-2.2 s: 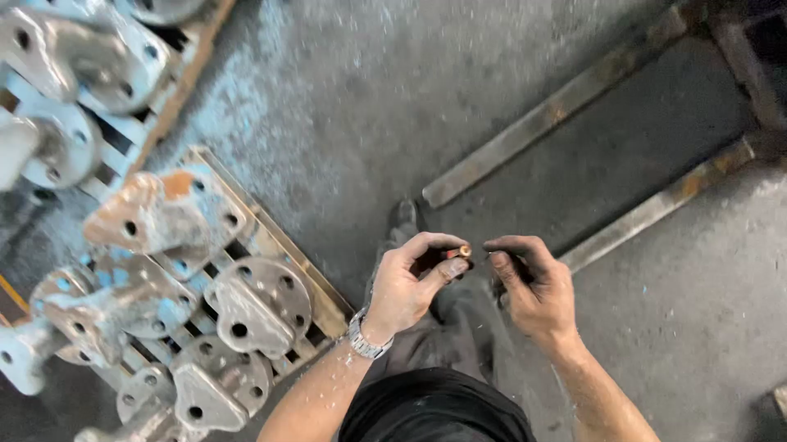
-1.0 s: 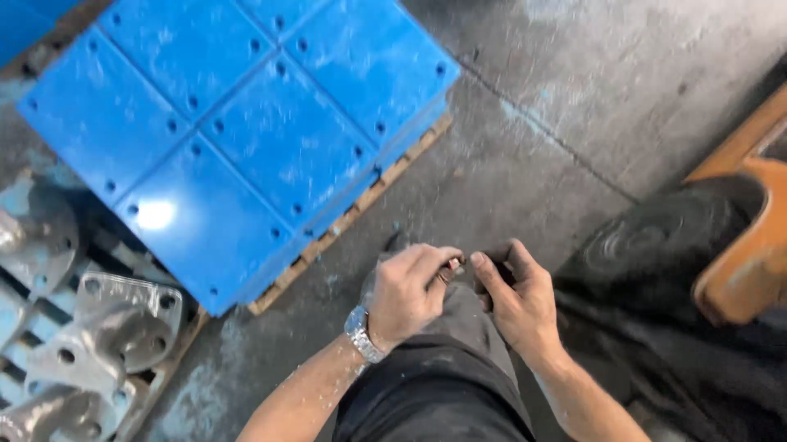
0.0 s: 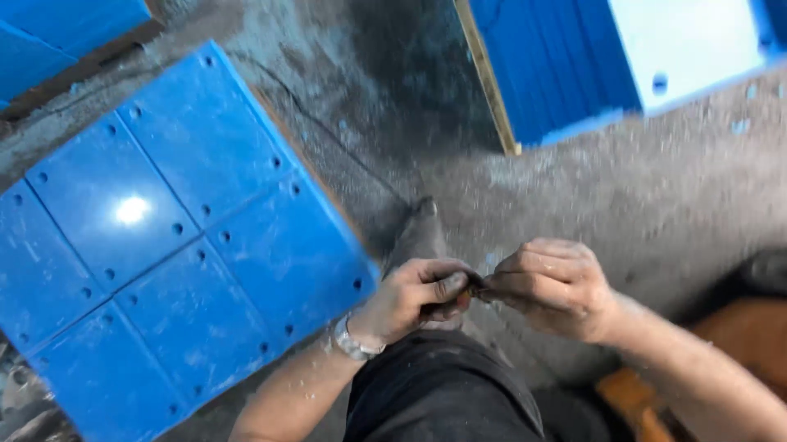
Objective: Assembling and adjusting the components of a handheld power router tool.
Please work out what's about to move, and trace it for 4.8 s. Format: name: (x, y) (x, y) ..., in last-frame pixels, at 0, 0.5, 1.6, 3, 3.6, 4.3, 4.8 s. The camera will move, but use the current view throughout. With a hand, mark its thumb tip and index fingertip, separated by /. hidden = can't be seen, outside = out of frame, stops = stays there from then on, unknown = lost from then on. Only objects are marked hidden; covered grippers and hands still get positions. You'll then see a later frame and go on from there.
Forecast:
red router bit with steel shank: (465, 295) (405, 48) hidden outside outside outside outside
left hand: (460, 278)/(476, 290) (401, 34)/(404, 45) outside outside outside outside outside
right hand: (498, 306)/(490, 286) (425, 55)/(433, 55) outside outside outside outside outside

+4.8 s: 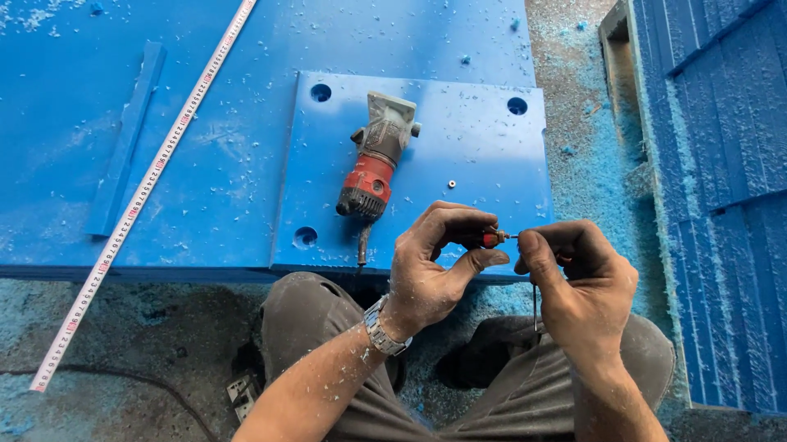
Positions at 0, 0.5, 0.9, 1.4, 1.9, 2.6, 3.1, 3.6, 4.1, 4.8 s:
red router bit with steel shank: (489, 237) (477, 241) (480, 242) (480, 236) (481, 250) (485, 242) (482, 238) (480, 248) (482, 230) (477, 239)
thin black hex key: (535, 301) (520, 296) (519, 294) (509, 292) (507, 270) (504, 241) (501, 234) (501, 241) (496, 228) (494, 234)
small brass bearing ring: (500, 236) (488, 238) (490, 239) (488, 235) (489, 248) (495, 242) (491, 235) (490, 243) (488, 228) (485, 236)
left hand: (502, 256)/(489, 223) (488, 257)/(479, 229) (490, 256)/(484, 235) (480, 242)/(482, 221) (466, 237)/(480, 230) (486, 245)/(490, 245) (475, 224)/(492, 234) (472, 225)/(483, 261) (478, 229)/(483, 231) (467, 221)/(480, 230)
right hand: (529, 241)/(531, 240) (515, 242)/(516, 244) (513, 242)/(512, 246) (507, 240)/(506, 247) (507, 241)/(513, 242) (515, 237)/(522, 232) (509, 236)/(515, 232) (513, 234)/(519, 232) (503, 231)/(512, 227) (500, 236)/(508, 233)

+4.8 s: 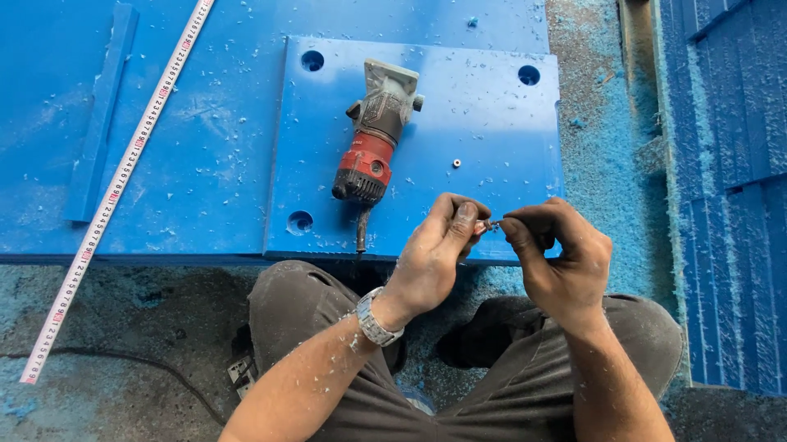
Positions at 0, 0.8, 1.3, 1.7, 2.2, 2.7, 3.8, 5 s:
red router bit with steel shank: (480, 227) (483, 224) (480, 251) (487, 242) (476, 246) (469, 242) hidden hidden
thin black hex key: (498, 222) (500, 219) (503, 244) (500, 240) hidden hidden hidden hidden
small silver bearing: (456, 163) (456, 163) (456, 163) (456, 163) (456, 163) (456, 163) (456, 163) (459, 95)
small brass bearing ring: (488, 225) (490, 221) (492, 246) (488, 242) (484, 237) hidden hidden hidden
left hand: (469, 208)/(482, 218) (472, 212)/(487, 220) (485, 222)/(484, 268) (481, 229)/(491, 245) (475, 218)/(485, 258) (465, 216)/(478, 250) (448, 208)/(434, 207) (444, 175)/(437, 166)
right hand: (504, 225)/(512, 221) (506, 220)/(516, 214) (509, 238)/(518, 235) (508, 233)/(516, 228) (526, 227)/(531, 219) (485, 240)/(486, 225) (485, 187)/(490, 184) (463, 205)/(462, 194)

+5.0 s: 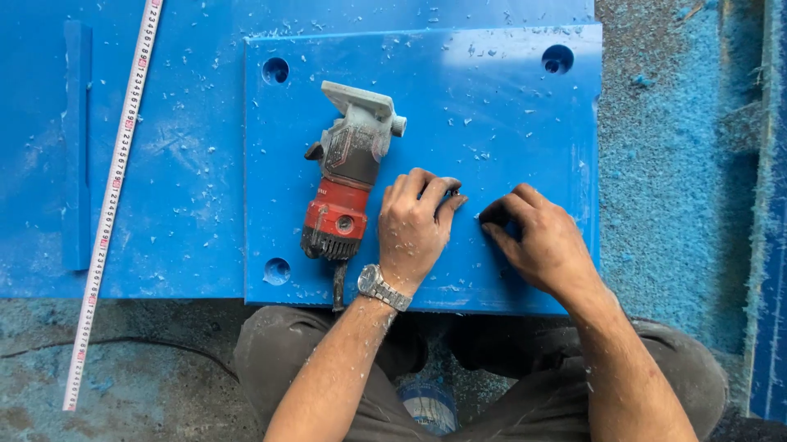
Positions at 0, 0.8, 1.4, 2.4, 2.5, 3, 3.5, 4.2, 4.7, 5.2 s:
small silver bearing: (454, 192) (460, 169) (462, 168) (478, 173) (481, 172) (486, 180) (489, 174) (509, 206) stops
small brass bearing ring: hidden hidden hidden hidden hidden hidden hidden (459, 204) (472, 215) (480, 226)
left hand: (463, 198)/(455, 185) (457, 199)/(450, 185) (457, 205)/(452, 185) (455, 207)/(470, 204) (454, 206)/(473, 205) (467, 215)/(477, 211) (474, 212)/(484, 208) (462, 207)/(454, 198) (474, 225)/(470, 203) (482, 239)/(476, 213)
right hand: (487, 231)/(489, 214) (491, 231)/(495, 221) (493, 231)/(498, 219) (498, 232)/(502, 216) (500, 232)/(504, 218) (500, 227)/(509, 206) (488, 222)/(494, 196) (524, 243)/(516, 232) (527, 240)/(518, 227) (530, 239)/(523, 226)

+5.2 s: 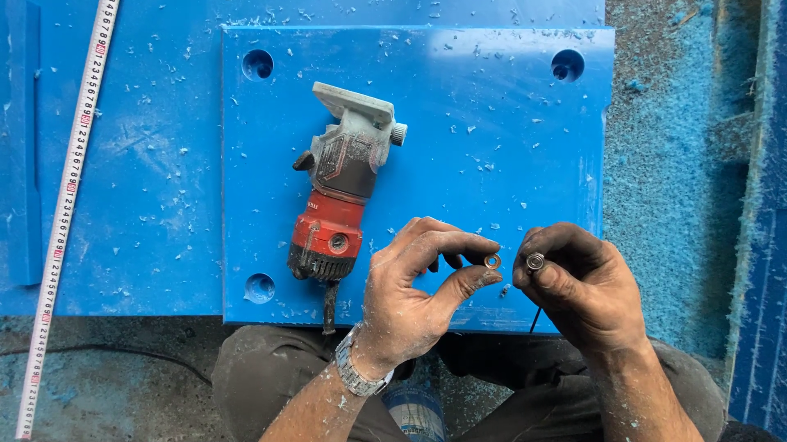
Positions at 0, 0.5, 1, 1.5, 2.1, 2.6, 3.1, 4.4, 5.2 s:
red and gray handheld trim router: (341, 187) (341, 187) (341, 187) (341, 187) (341, 187) (341, 187) (363, 158) (478, 376) (479, 378)
small silver bearing: (535, 262) (528, 262) (527, 261) (519, 239) (502, 244) (506, 240) (511, 235) hidden hidden
small brass bearing ring: (492, 262) (490, 261) (491, 257) (486, 231) (543, 189) stops
left hand: (496, 278)/(489, 251) (486, 270)/(488, 257) (482, 268)/(483, 261) (483, 239)/(476, 237) (492, 247)/(495, 247) (495, 248)/(488, 239) (403, 166)/(348, 106) (506, 399)/(486, 346) (508, 400)/(492, 350)
right hand: (543, 272)/(533, 254) (538, 272)/(526, 256) (536, 270)/(528, 256) (516, 253)/(530, 230) (506, 256)/(520, 234) (503, 266)/(507, 240) (510, 243)/(520, 224) (548, 437)/(538, 389) (548, 441)/(523, 407)

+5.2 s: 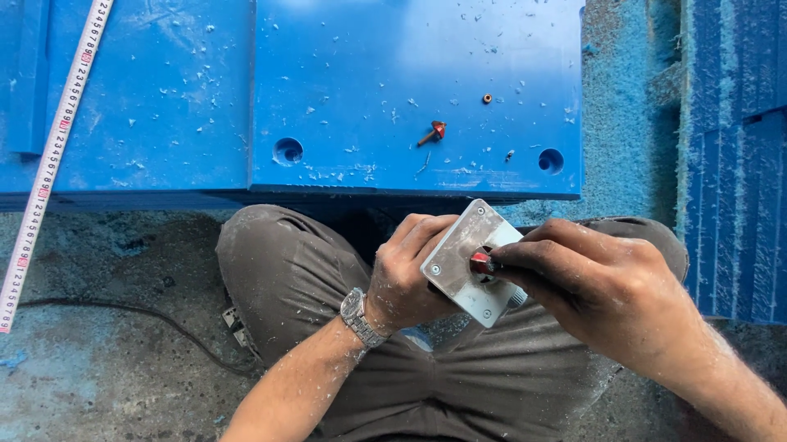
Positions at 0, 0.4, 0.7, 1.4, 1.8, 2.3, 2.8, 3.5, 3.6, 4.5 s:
red and gray handheld trim router: (460, 264) (476, 340) (479, 320) (473, 306) (474, 297) (478, 292) (484, 295) (489, 298) stops
small silver bearing: hidden hidden hidden (503, 313) (505, 300) (514, 296) (521, 298) (527, 301) (528, 301) (522, 298)
left hand: (487, 286)/(467, 227) (480, 336)/(482, 289) (478, 305)/(482, 261) (481, 301)/(478, 252) (486, 305)/(476, 253) (490, 304)/(474, 245) (480, 301)/(479, 246) (470, 289)/(480, 247) (471, 288)/(481, 246) (475, 293)/(482, 246)
right hand: (522, 290)/(497, 256) (548, 352)/(520, 308) (562, 376)/(527, 335) (543, 340)/(537, 303) (546, 324)/(524, 292) (544, 320)/(540, 285) (553, 329)/(542, 285) (556, 335)/(549, 293) (560, 334)/(551, 290) (549, 323)/(539, 286)

